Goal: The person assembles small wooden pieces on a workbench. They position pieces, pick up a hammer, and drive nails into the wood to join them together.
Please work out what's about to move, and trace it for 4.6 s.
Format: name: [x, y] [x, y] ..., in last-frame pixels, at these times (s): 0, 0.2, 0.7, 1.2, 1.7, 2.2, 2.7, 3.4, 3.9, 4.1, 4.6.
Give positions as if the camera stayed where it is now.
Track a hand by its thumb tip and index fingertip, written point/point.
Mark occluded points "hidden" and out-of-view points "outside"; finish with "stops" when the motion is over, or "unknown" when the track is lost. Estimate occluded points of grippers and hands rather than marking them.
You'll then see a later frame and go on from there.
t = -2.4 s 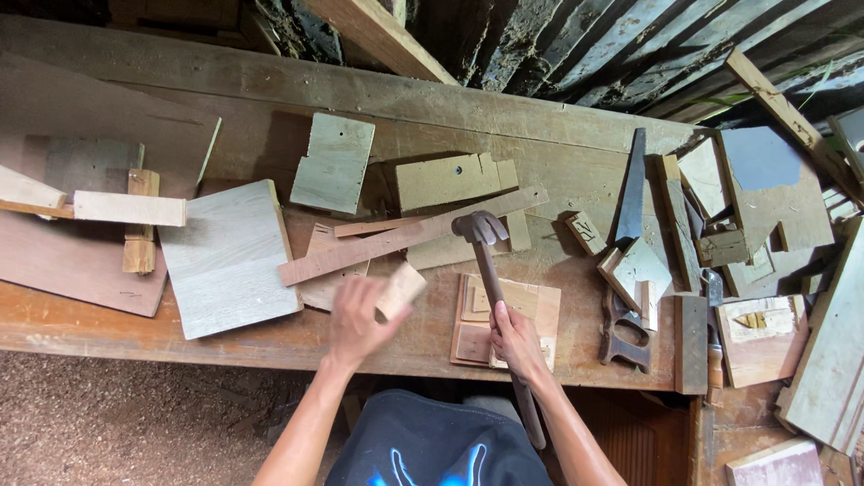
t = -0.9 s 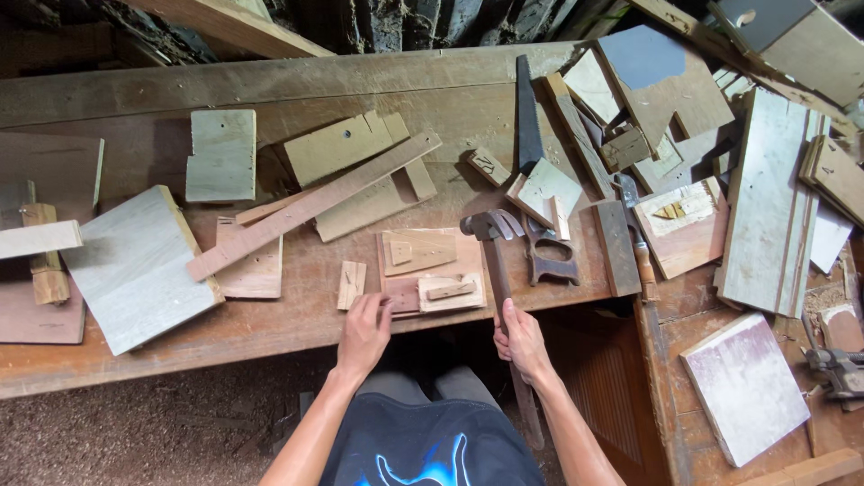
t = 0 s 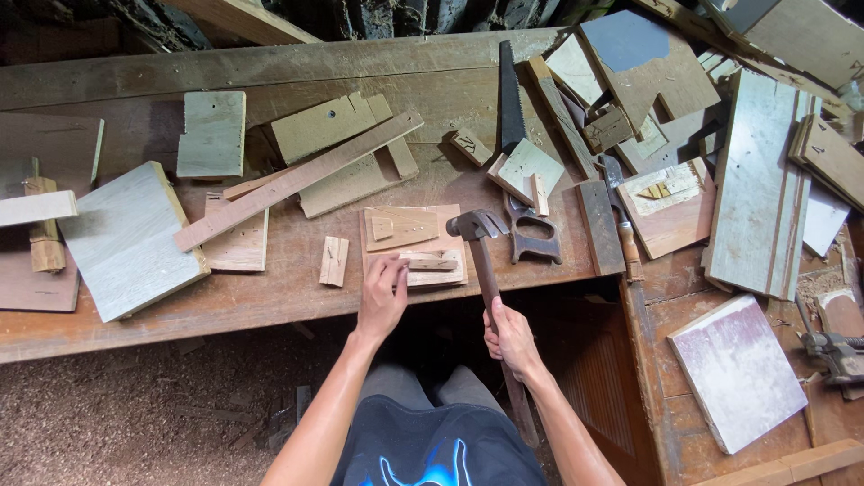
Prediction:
claw hammer with wooden handle: [491, 300] [492, 299] [492, 301] [489, 299] [486, 300] [459, 290] [477, 287] [475, 293] [472, 294] [474, 299] [481, 304]
left hand: [409, 271]/[410, 263] [421, 261]/[422, 255] [421, 268]/[422, 264] [411, 272]/[409, 266] [387, 255]/[385, 247] [383, 273]/[376, 263] [418, 275]/[414, 268] [418, 282]/[416, 269] [418, 280]/[413, 265] [417, 275]/[411, 261] [414, 269]/[412, 265]
right hand: [498, 298]/[488, 327] [499, 299]/[489, 328] [498, 300]/[489, 328] [495, 299]/[487, 328] [492, 298]/[484, 328] [464, 289]/[459, 319] [483, 287]/[476, 317] [480, 293]/[472, 322] [478, 294]/[473, 324] [480, 300]/[475, 329] [486, 305]/[481, 334]

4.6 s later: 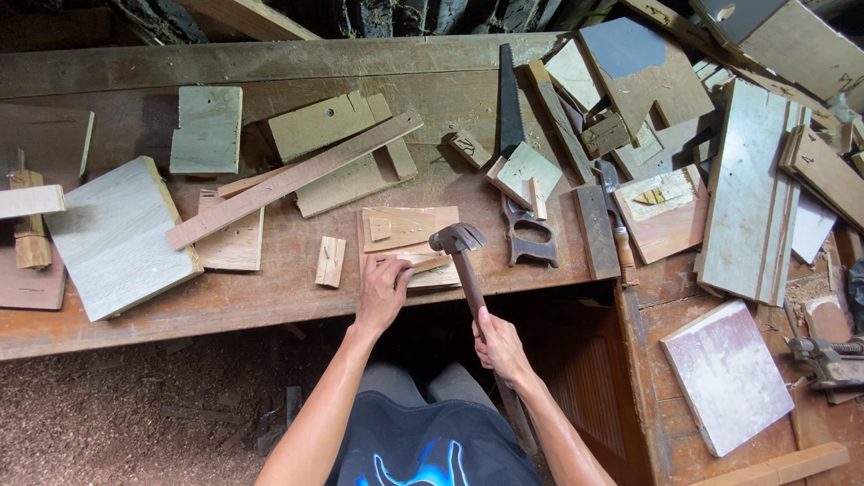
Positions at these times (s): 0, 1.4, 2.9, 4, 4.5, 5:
claw hammer with wooden handle: [478, 308] [465, 326] [472, 320] [459, 320] [434, 312] [435, 317]
left hand: [412, 271]/[410, 267] [414, 275]/[407, 254] [416, 269]/[399, 257] [413, 269]/[397, 259] [405, 259]/[392, 256] [411, 254]/[396, 251]
right hand: [483, 308]/[478, 337] [467, 328]/[470, 348] [473, 323]/[475, 343] [461, 324]/[467, 347] [435, 320]/[441, 341] [436, 327]/[438, 349]

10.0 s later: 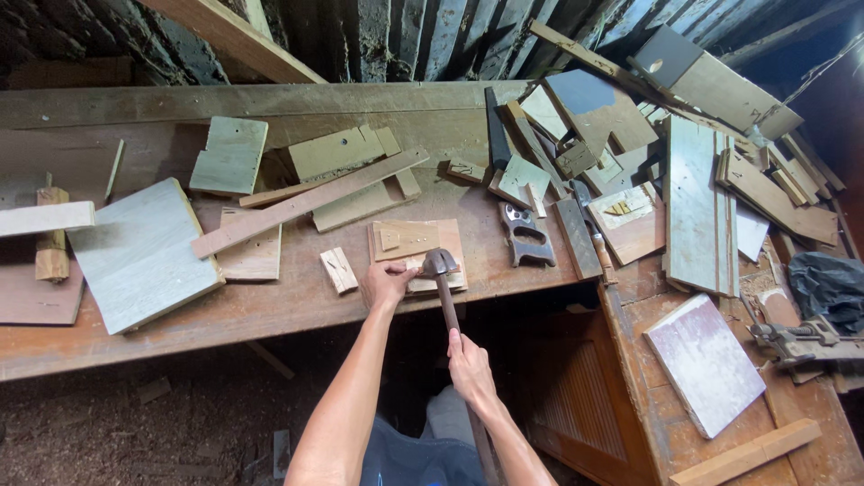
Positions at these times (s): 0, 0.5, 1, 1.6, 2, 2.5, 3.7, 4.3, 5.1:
right hand: [454, 327]/[452, 356] [453, 323]/[453, 352] [461, 327]/[454, 354] [454, 329]/[448, 358] [456, 330]/[451, 357] [472, 334]/[460, 361] [462, 325]/[458, 353] [458, 330]/[454, 355] [454, 336]/[449, 365]

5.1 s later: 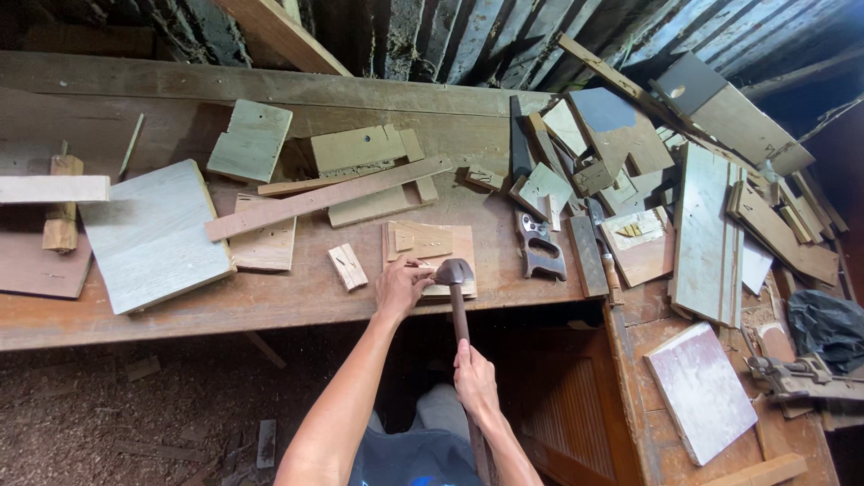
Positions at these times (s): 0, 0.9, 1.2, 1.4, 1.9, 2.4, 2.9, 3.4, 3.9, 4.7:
claw hammer with wooden handle: [462, 332] [466, 327] [465, 325] [470, 331] [465, 330] [459, 330] [487, 332] [483, 333] [491, 334] [464, 327]
right hand: [462, 342]/[455, 371] [468, 337]/[462, 366] [465, 337]/[459, 365] [471, 335]/[462, 364] [466, 335]/[459, 363] [461, 335]/[455, 359] [487, 335]/[476, 363] [487, 338]/[475, 364] [497, 340]/[485, 365] [464, 331]/[462, 360]

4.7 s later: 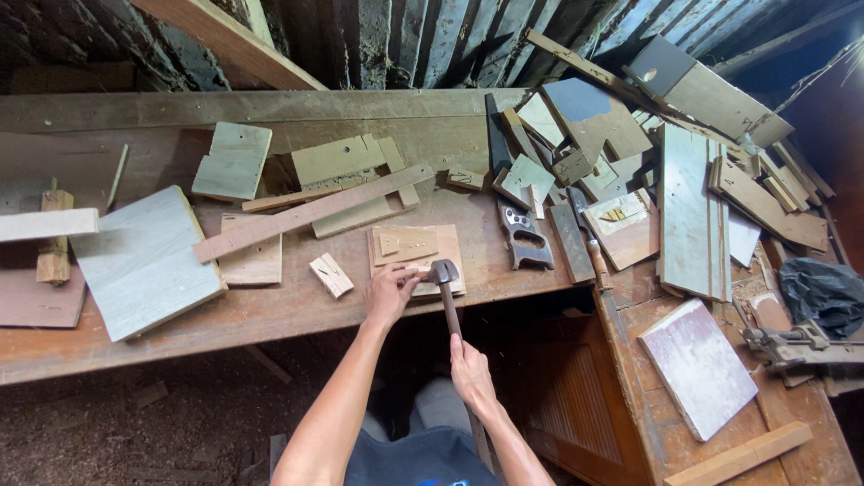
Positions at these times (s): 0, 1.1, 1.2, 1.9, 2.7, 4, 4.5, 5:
left hand: [417, 281]/[414, 270] [412, 280]/[363, 273] [412, 279]/[364, 271] [405, 280]/[358, 276] stops

